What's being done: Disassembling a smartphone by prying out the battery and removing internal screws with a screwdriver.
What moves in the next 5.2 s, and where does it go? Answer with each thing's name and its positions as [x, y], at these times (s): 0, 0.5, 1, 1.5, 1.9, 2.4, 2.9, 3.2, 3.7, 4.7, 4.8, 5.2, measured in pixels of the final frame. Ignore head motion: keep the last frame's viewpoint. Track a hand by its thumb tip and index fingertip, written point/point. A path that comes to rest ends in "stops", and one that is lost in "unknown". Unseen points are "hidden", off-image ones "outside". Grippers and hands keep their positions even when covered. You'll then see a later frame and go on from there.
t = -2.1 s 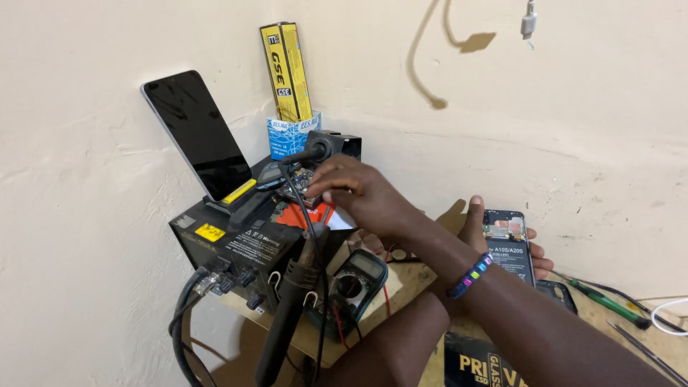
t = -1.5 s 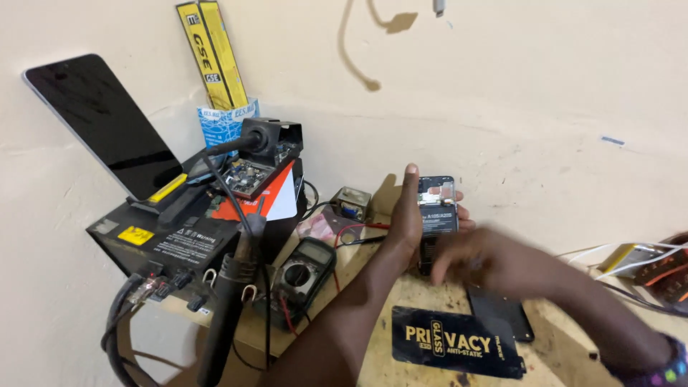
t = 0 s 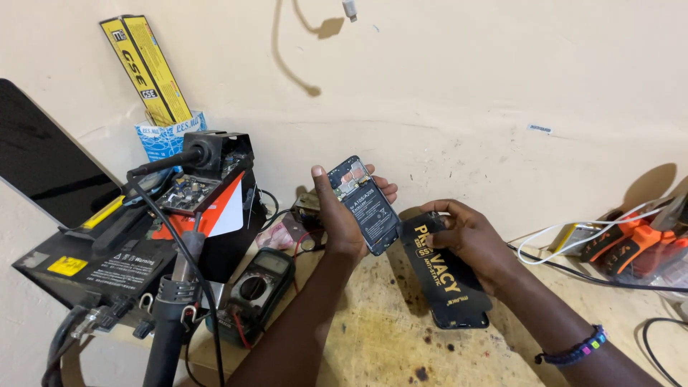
opened smartphone with exposed battery: [364, 205] [370, 207] [368, 208] [372, 210] [384, 204] [379, 201] [380, 203] [381, 207] [383, 211] [383, 214] stops
black PRIVACY screen protector sheet: [443, 269] [450, 275] [443, 274] [446, 277] [448, 278] [441, 282] [446, 284] [445, 284] [446, 282] [448, 282] stops
left hand: [313, 170]/[374, 168] [318, 173]/[380, 169] [315, 180]/[373, 168] [319, 179]/[377, 171] [334, 170]/[399, 170] [323, 164]/[397, 163] [326, 160]/[399, 167] [331, 165]/[396, 175] [333, 172]/[398, 179] [349, 166]/[407, 182] [350, 163]/[408, 180] [353, 165]/[413, 188]
right hand: [426, 246]/[419, 211] [419, 237]/[416, 213] [421, 225]/[421, 208] [415, 231]/[416, 212] [416, 228]/[415, 217] [417, 225]/[421, 227] [416, 226]/[420, 228] [414, 226]/[417, 225] [416, 225]/[416, 223] [410, 229]/[413, 223] [412, 229]/[413, 225] [414, 235]/[412, 230]

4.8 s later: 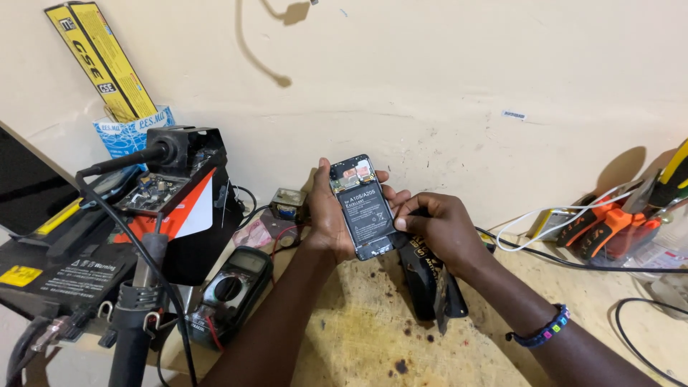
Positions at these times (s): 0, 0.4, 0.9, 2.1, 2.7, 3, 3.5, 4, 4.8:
right hand: [391, 222]/[391, 217] [393, 228]/[391, 223] [393, 225]/[394, 221] [394, 208]/[396, 206] [386, 222]/[393, 209] [390, 223]/[394, 214] [391, 226]/[394, 218] [394, 224]/[394, 220] [388, 222]/[390, 215]

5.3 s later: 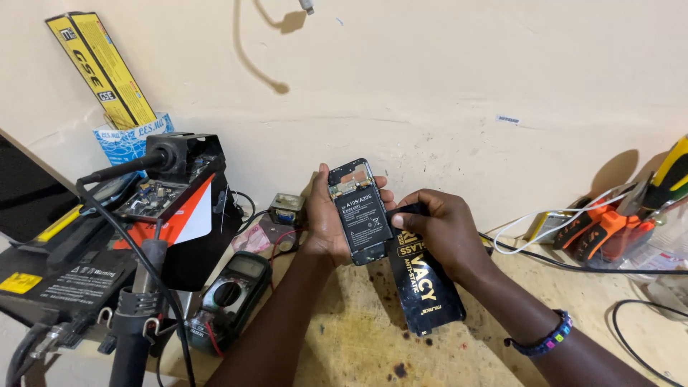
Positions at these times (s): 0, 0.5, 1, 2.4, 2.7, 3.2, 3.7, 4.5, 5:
opened smartphone with exposed battery: [360, 212] [360, 211] [363, 213] [369, 214] [371, 215] [372, 218] [375, 221] [380, 223] [380, 224]
black PRIVACY screen protector sheet: [424, 274] [430, 275] [435, 278] [442, 275] [444, 274] [447, 278] [445, 276] stops
left hand: [325, 166]/[384, 180] [325, 163]/[387, 182] [328, 162]/[390, 184] [337, 162]/[397, 187] [336, 164]/[396, 185] [336, 165]/[397, 189] [345, 170]/[396, 194] [349, 169]/[402, 196] [349, 169]/[403, 201]
right hand: [390, 222]/[387, 214] [394, 227]/[388, 219] [396, 230]/[391, 219] [402, 227]/[402, 220] [403, 224]/[400, 220] [398, 229]/[394, 221] [398, 228]/[394, 220] [404, 218]/[399, 215] [406, 216]/[398, 213]

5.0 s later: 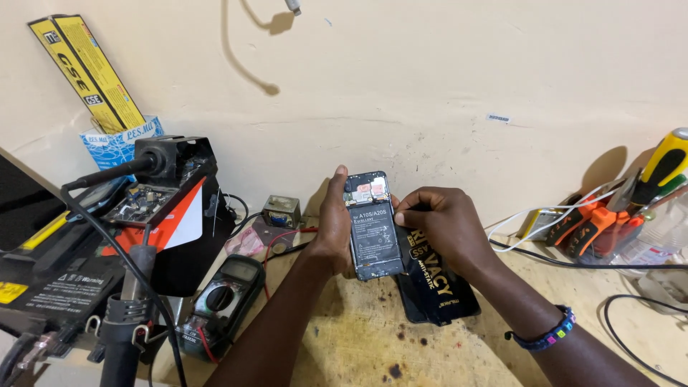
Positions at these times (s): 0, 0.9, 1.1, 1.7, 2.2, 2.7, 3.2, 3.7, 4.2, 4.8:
left hand: [340, 170]/[395, 202] [344, 176]/[391, 197] [343, 177]/[391, 194] [334, 172]/[389, 198] [341, 174]/[389, 197] [340, 179]/[389, 202] [345, 180]/[390, 202] [341, 178]/[395, 206] [340, 177]/[394, 206] [352, 184]/[395, 204]
right hand: [398, 217]/[390, 214] [394, 218]/[391, 212] [396, 219]/[392, 211] [391, 224]/[397, 218] [400, 221]/[397, 221] [400, 219]/[397, 221] [401, 219]/[398, 221] [401, 220]/[395, 221] [401, 219]/[394, 218] [418, 198]/[418, 213]

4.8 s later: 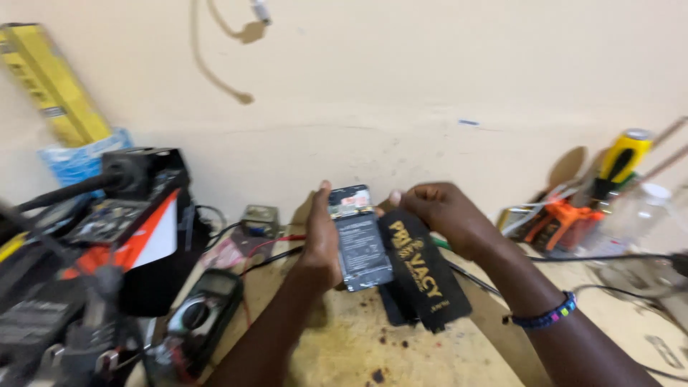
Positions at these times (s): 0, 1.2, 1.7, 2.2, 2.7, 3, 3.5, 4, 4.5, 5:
clear plastic bottle with white cap: [639, 220] [538, 141] [422, 165] [415, 165] [415, 167] [416, 168] [416, 166] [421, 173] [673, 129] [664, 203]
left hand: [331, 189]/[375, 208] [318, 180]/[362, 208] [321, 176]/[378, 198] [326, 177]/[379, 200] [326, 179]/[378, 200] [336, 176]/[371, 201] [334, 171]/[377, 200] [327, 176]/[375, 204] [323, 182]/[364, 211] [321, 180]/[359, 203]
right hand: [396, 201]/[397, 216] [521, 176]/[531, 105] [418, 197]/[386, 183] [407, 195]/[383, 187] [404, 194]/[389, 192] [402, 188]/[393, 196] [406, 188]/[392, 195] [423, 187]/[396, 181] [633, 109]/outside [638, 192]/outside

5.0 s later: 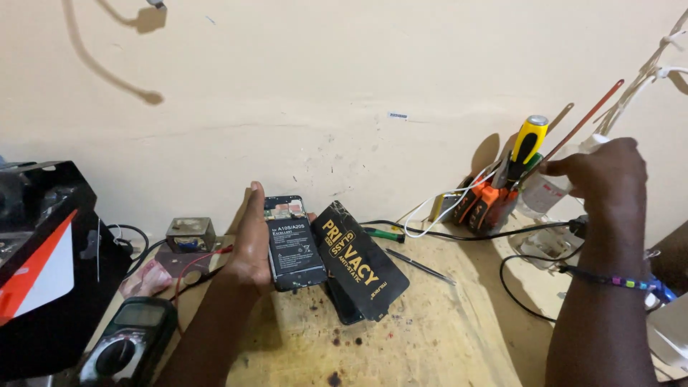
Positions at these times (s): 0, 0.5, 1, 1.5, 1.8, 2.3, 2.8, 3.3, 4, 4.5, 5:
clear plastic bottle with white cap: [559, 177] [527, 196] stops
left hand: [253, 183]/[298, 203] [247, 182]/[297, 205] [247, 188]/[303, 202] [251, 182]/[308, 193] [254, 186]/[308, 195] [256, 186]/[309, 193] [256, 188]/[310, 195] [254, 189]/[310, 195] [252, 186]/[294, 180] stops
right hand: [540, 169]/[595, 165] [529, 162]/[555, 162] [308, 233]/[315, 225] [308, 230]/[311, 221] [310, 229]/[307, 222] [309, 225]/[308, 219] [311, 224]/[309, 219] [309, 223]/[310, 218] [297, 227]/[301, 220] [302, 223]/[305, 214] [302, 223]/[305, 214]

